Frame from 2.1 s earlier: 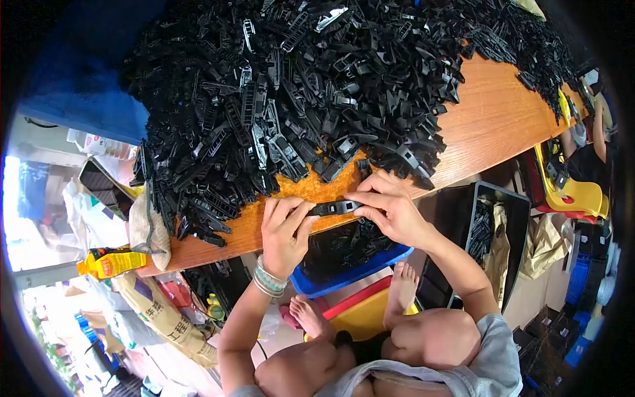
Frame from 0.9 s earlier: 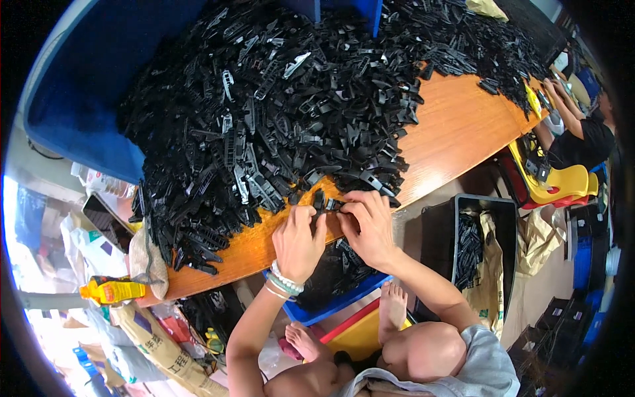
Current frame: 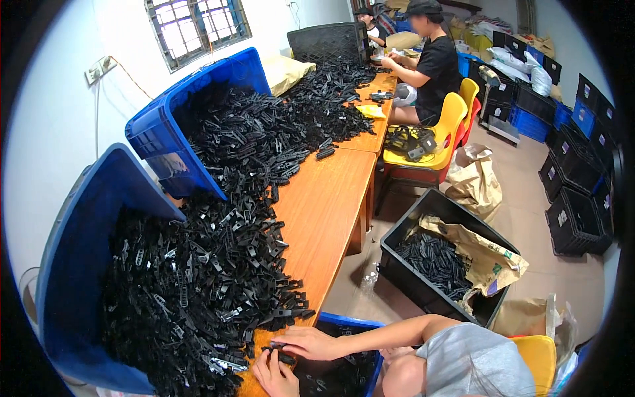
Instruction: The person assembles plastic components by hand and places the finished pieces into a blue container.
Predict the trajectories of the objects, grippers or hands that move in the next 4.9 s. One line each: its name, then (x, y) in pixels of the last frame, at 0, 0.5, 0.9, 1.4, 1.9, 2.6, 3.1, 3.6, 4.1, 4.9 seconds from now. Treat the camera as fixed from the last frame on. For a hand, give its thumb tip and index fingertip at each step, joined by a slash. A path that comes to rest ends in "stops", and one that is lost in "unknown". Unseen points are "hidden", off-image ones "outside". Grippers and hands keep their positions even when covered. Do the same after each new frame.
long black plastic clip base: (283, 357) (285, 359) (285, 362) (281, 365) (277, 368) (275, 370) (275, 370) (278, 365) (281, 368) hidden
short black plastic clip lever: (276, 345) (277, 345) (278, 346) (278, 346) (277, 347) (279, 348) (279, 349) (284, 354) (286, 361) hidden
left hand: (281, 362)/(277, 349) (286, 362)/(276, 357) (286, 365)/(277, 361) (284, 369)/(276, 367) (279, 370)/(271, 370) (277, 372)/(268, 371) (275, 372)/(266, 372) (277, 371)/(268, 366) (283, 371)/(275, 366) (242, 370)/(230, 356)
right hand: (284, 349)/(272, 339) (284, 349)/(270, 336) (285, 348)/(269, 335) (284, 349)/(270, 336) (284, 349)/(270, 337) (284, 351)/(271, 338) (285, 352)/(272, 340) (292, 358)/(280, 350) (294, 361)/(282, 354) (270, 337)/(260, 333)

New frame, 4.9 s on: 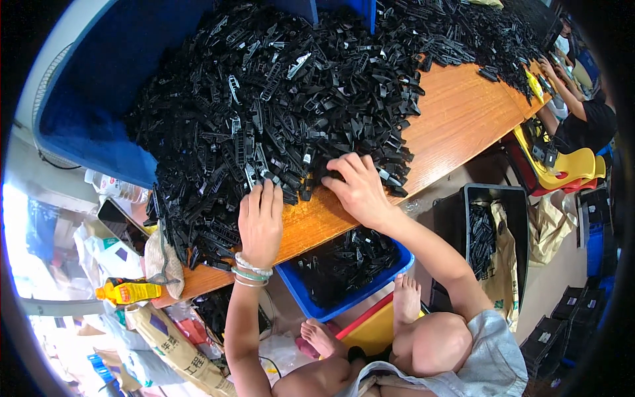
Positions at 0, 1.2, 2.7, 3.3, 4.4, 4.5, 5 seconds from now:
long black plastic clip base: (266, 182) (311, 230) hidden hidden hidden hidden hidden
short black plastic clip lever: (331, 176) (331, 225) hidden hidden hidden hidden hidden
long black plastic clip base: hidden (288, 202) (288, 202) (288, 202) (301, 207) (306, 213) (312, 224)
short black plastic clip lever: hidden (397, 191) (385, 195) (401, 197) (346, 227) (350, 226) (340, 220)
left hand: (273, 208)/(275, 184) (308, 237)/(304, 227) (298, 239)/(298, 235) (301, 239)/(298, 236) (299, 220)/(296, 204) (307, 227)/(305, 210) (305, 233)/(299, 218)
right hand: (334, 191)/(326, 180) (338, 225)/(332, 211) (371, 198)/(381, 189) (386, 200)/(398, 197) (350, 234)/(342, 213) (350, 234)/(344, 215) (344, 228)/(343, 211)

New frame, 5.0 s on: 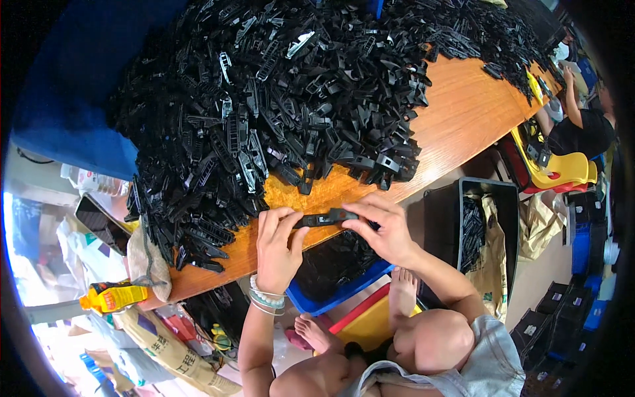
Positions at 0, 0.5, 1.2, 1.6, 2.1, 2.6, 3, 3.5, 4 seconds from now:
long black plastic clip base: (313, 220) (327, 239) hidden hidden hidden hidden hidden hidden hidden
short black plastic clip lever: (342, 215) (340, 238) hidden hidden hidden hidden hidden hidden hidden
long black plastic clip base: hidden hidden (290, 220) (297, 216) (288, 217) (292, 217) (295, 217) (305, 215) (308, 221)
short black plastic clip lever: hidden hidden (296, 186) (302, 194) (301, 206) (309, 208) (312, 212) (332, 209) (326, 214)
left hand: (303, 229)/(297, 212) (315, 234)/(306, 215) (287, 232)/(287, 220) (297, 223)/(302, 212) (297, 223)/(300, 214) (297, 223)/(300, 213) (298, 223)/(302, 211) (294, 222)/(289, 206) (297, 229)/(297, 213)
right hand: (346, 223)/(345, 205) (335, 246)/(329, 229) (301, 199)/(302, 192) (303, 205)/(306, 197) (302, 217)/(294, 195) (308, 216)/(305, 199) (310, 224)/(309, 204) (336, 215)/(335, 204) (333, 222)/(330, 209)

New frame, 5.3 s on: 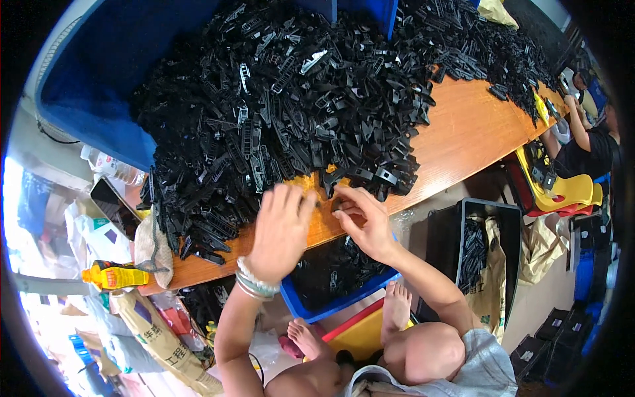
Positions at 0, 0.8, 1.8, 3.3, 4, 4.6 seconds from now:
short black plastic clip lever: (342, 206) (326, 221) hidden hidden hidden hidden
long black plastic clip base: hidden hidden hidden hidden (266, 201) (296, 226)
short black plastic clip lever: hidden hidden hidden hidden (328, 177) (333, 201)
left hand: (300, 217)/(309, 191) (300, 227)/(300, 214) (324, 203)/(317, 190) (307, 233)/(305, 220) (267, 220)/(264, 199) (325, 245)/(306, 222)
right hand: (338, 212)/(336, 194) (335, 229)/(332, 214) (351, 191)/(341, 178) (352, 228)/(345, 212) (324, 187)/(319, 171) (333, 207)/(323, 192)

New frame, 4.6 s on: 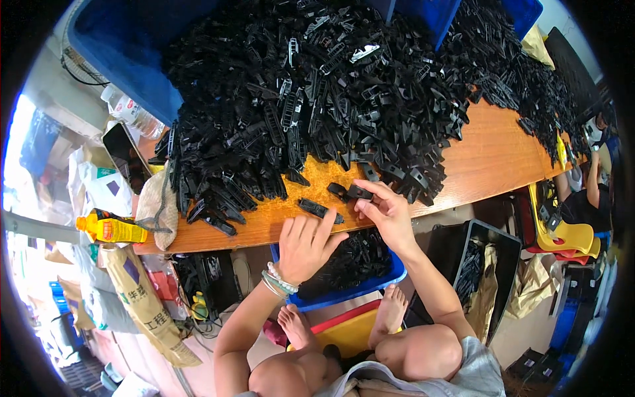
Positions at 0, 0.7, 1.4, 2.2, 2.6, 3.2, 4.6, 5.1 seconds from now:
long black plastic clip base: (319, 210) (321, 226) hidden hidden hidden hidden hidden hidden
short black plastic clip lever: (360, 193) (337, 224) hidden hidden hidden hidden hidden hidden
long black plastic clip base: (296, 178) (296, 178) (317, 201) (322, 222) hidden hidden hidden hidden
short black plastic clip lever: (338, 192) (338, 192) (372, 176) (339, 219) hidden hidden hidden hidden
long black plastic clip base: hidden hidden hidden hidden (292, 149) (323, 217) hidden hidden
short black plastic clip lever: hidden hidden hidden (367, 178) (360, 170) (367, 195) hidden hidden
short black plastic clip lever: hidden hidden hidden hidden hidden hidden (368, 157) (360, 197)
left hand: (343, 236)/(330, 208) (321, 231)/(317, 218) (311, 209)/(311, 193) (322, 229)/(320, 216) (284, 172)/(293, 147) (334, 232)/(336, 219) (298, 184)/(304, 162) (312, 223)/(306, 217)
right hand: (359, 199)/(352, 182) (344, 229)/(338, 215) (378, 182)/(373, 171) (342, 231)/(341, 215) (374, 186)/(361, 173) (370, 203)/(369, 186) (367, 168)/(368, 158) (362, 201)/(356, 187)

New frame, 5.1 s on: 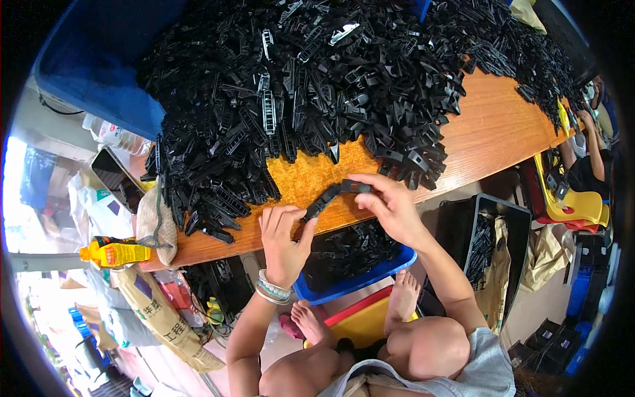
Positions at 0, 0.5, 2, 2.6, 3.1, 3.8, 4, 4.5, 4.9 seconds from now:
long black plastic clip base: (320, 202) (335, 204) hidden hidden hidden hidden hidden hidden hidden
short black plastic clip lever: hidden hidden (344, 142) (342, 203) (348, 199) hidden hidden hidden hidden
long black plastic clip base: hidden hidden hidden hidden hidden hidden (308, 156) (306, 186) (315, 207)
long black plastic clip base: hidden hidden hidden hidden hidden hidden (322, 159) (328, 182) (328, 182)
short black plastic clip lever: hidden hidden hidden hidden hidden hidden hidden (363, 157) (354, 193)
left hand: (309, 220)/(302, 214) (323, 207)/(319, 191) (308, 212)/(302, 200) (324, 207)/(325, 190) (319, 214)/(316, 202) (306, 160)/(312, 133) (317, 190)/(323, 162) (324, 215)/(321, 193) (319, 225)/(314, 209)
right hand: (359, 191)/(350, 176) (365, 201)/(363, 180) (341, 156)/(340, 143) (348, 205)/(344, 189) (359, 202)/(354, 189) (345, 125)/(339, 103) (356, 156)/(343, 134) (352, 170)/(358, 162) (355, 201)/(356, 178)

